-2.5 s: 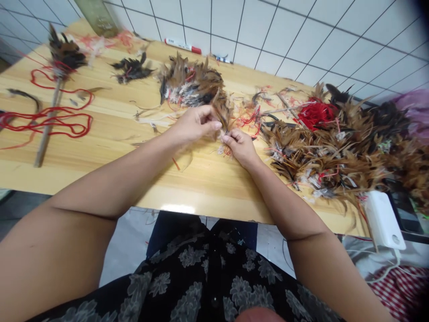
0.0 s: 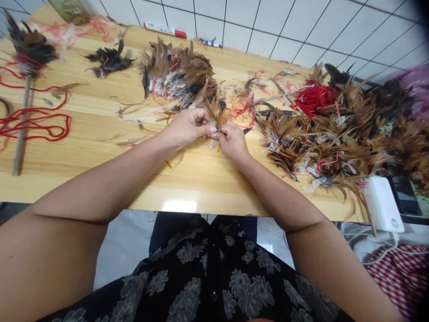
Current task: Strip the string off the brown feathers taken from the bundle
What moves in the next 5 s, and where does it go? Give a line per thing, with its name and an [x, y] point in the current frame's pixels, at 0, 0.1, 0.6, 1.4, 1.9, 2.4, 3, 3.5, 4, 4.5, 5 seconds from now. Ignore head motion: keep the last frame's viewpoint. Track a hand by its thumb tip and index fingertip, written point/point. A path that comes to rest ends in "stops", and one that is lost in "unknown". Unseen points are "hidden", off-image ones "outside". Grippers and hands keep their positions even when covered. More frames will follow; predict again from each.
small bunch of brown feathers: [216, 114] [217, 113] [216, 110] [224, 107] [221, 106] [221, 107] [219, 107] [216, 112] [215, 109] [207, 102] [215, 106]
left hand: [216, 133]/[208, 129] [216, 133]/[210, 128] [217, 129]/[210, 126] [189, 113]/[185, 109] [215, 124]/[205, 121] [218, 131]/[206, 124] [217, 128]/[208, 123] [218, 132]/[210, 128] [222, 127]/[209, 124] [218, 119]/[205, 122] [221, 125]/[208, 123]
right hand: [210, 134]/[218, 139] [210, 133]/[219, 139] [206, 133]/[219, 138] [211, 123]/[219, 132] [210, 124]/[222, 133] [204, 121]/[221, 132] [203, 126]/[221, 135] [208, 133]/[218, 138] [202, 130]/[213, 137] [200, 123]/[210, 130] [202, 127]/[216, 137]

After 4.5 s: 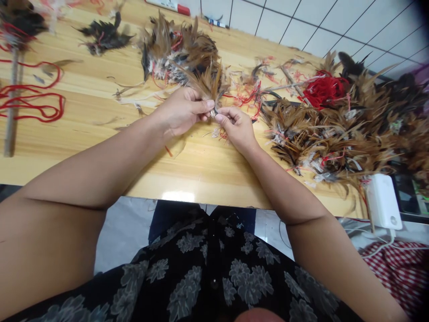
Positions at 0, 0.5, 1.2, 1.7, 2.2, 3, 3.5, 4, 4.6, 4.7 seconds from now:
small bunch of brown feathers: [212, 88] [220, 92] [225, 93] [226, 89] [236, 83] [233, 89] [230, 91] [229, 92] stops
left hand: [222, 107]/[209, 109] [226, 114]/[212, 110] [217, 116]/[217, 108] [227, 104]/[210, 102] [228, 98]/[209, 99] [228, 109]/[223, 107] [225, 100]/[209, 107] [222, 108]/[211, 111] [224, 116]/[212, 111] [225, 116]/[213, 111]
right hand: [204, 110]/[214, 119] [206, 115]/[220, 126] [216, 118]/[223, 124] [212, 111]/[225, 122] [215, 98]/[225, 114] [213, 104]/[224, 119] [211, 108]/[223, 122] [215, 113]/[228, 122] [211, 118]/[221, 126] [211, 117]/[219, 126]

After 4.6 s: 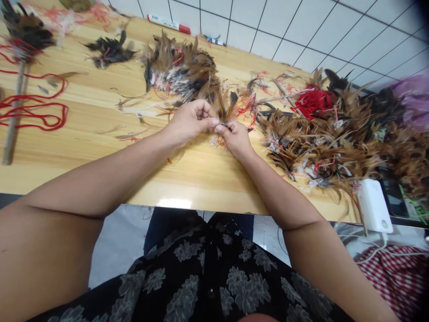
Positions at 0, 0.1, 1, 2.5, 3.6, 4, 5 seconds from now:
small bunch of brown feathers: [225, 106] [225, 104] [216, 102] [216, 102] [234, 99] [233, 99] [223, 101]
left hand: [222, 125]/[211, 121] [223, 125]/[211, 121] [221, 124]/[207, 123] [220, 128]/[210, 125] [193, 110]/[195, 109] [186, 107]/[191, 109] [220, 125]/[208, 119]
right hand: [209, 126]/[219, 134] [209, 126]/[217, 134] [206, 131]/[212, 139] [202, 128]/[211, 137] [220, 106]/[223, 124] [219, 107]/[222, 124] [203, 117]/[222, 131]

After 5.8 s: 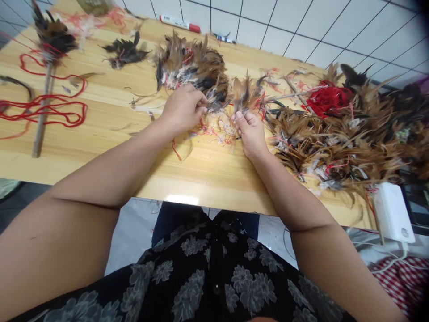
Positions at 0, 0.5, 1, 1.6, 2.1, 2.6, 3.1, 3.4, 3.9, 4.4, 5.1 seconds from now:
small bunch of brown feathers: [244, 97] [242, 96] [231, 99] [230, 102] [228, 100] [219, 95] [222, 99] [223, 99] [221, 96] [227, 96] [213, 85]
left hand: [203, 111]/[204, 110] [201, 105]/[199, 103] [230, 121]/[217, 119] [231, 124]/[217, 119] [237, 124]/[216, 123] [229, 106]/[212, 116] [231, 109]/[218, 120] [232, 111]/[216, 120] [233, 109]/[215, 118] [229, 124]/[218, 119] [222, 96]/[206, 103]
right hand: [228, 100]/[232, 120] [226, 102]/[229, 121] [218, 114]/[232, 129] [211, 116]/[225, 131] [210, 122]/[221, 134] [209, 126]/[217, 132] [210, 124]/[218, 129] [209, 122]/[218, 131] [214, 116]/[220, 128] [211, 126]/[221, 130] [226, 109]/[225, 128]

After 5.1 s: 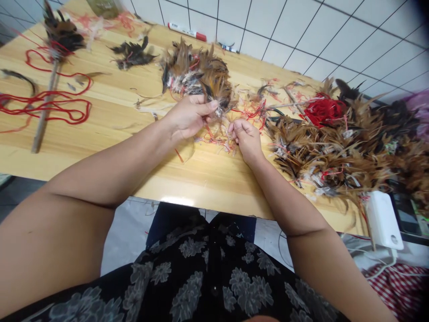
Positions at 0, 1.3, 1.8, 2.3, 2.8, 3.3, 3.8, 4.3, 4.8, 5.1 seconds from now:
small bunch of brown feathers: [218, 91] [229, 104] [229, 104] [238, 102] [245, 103] [243, 103] stops
left hand: [226, 103]/[210, 108] [230, 128]/[220, 126] [234, 128]/[219, 128] [190, 87]/[188, 83] [194, 96]/[192, 95] [197, 109]/[197, 106] [197, 109]/[195, 107] [197, 109]/[197, 107] [192, 101]/[191, 100] [193, 105]/[192, 103]
right hand: [229, 115]/[227, 132] [223, 127]/[223, 138] [220, 128]/[220, 139] [227, 115]/[231, 133] [232, 109]/[235, 128] [231, 107]/[233, 129] [230, 109]/[233, 130] stops

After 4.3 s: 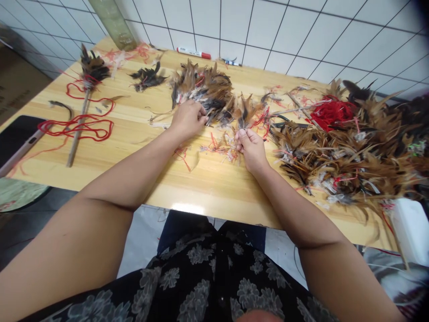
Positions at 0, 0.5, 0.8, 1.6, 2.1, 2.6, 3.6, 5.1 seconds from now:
small bunch of brown feathers: [245, 114] [244, 114] [243, 114] [243, 114] [242, 114] [243, 115] [235, 116] [235, 116]
brown feather tuft: hidden hidden hidden hidden [215, 109] [212, 101] hidden hidden
left hand: [203, 120]/[204, 118] [198, 114]/[197, 113] [199, 117]/[198, 116] [198, 117]/[200, 112] [208, 122]/[205, 118] [220, 111]/[207, 112] [238, 130]/[224, 126] [235, 132]/[223, 133]
right hand: [233, 121]/[237, 139] [233, 121]/[237, 138] [233, 122]/[236, 139] [232, 121]/[236, 139] [231, 120]/[235, 139] [230, 121]/[233, 139] [223, 126]/[226, 139] [222, 129]/[225, 143]

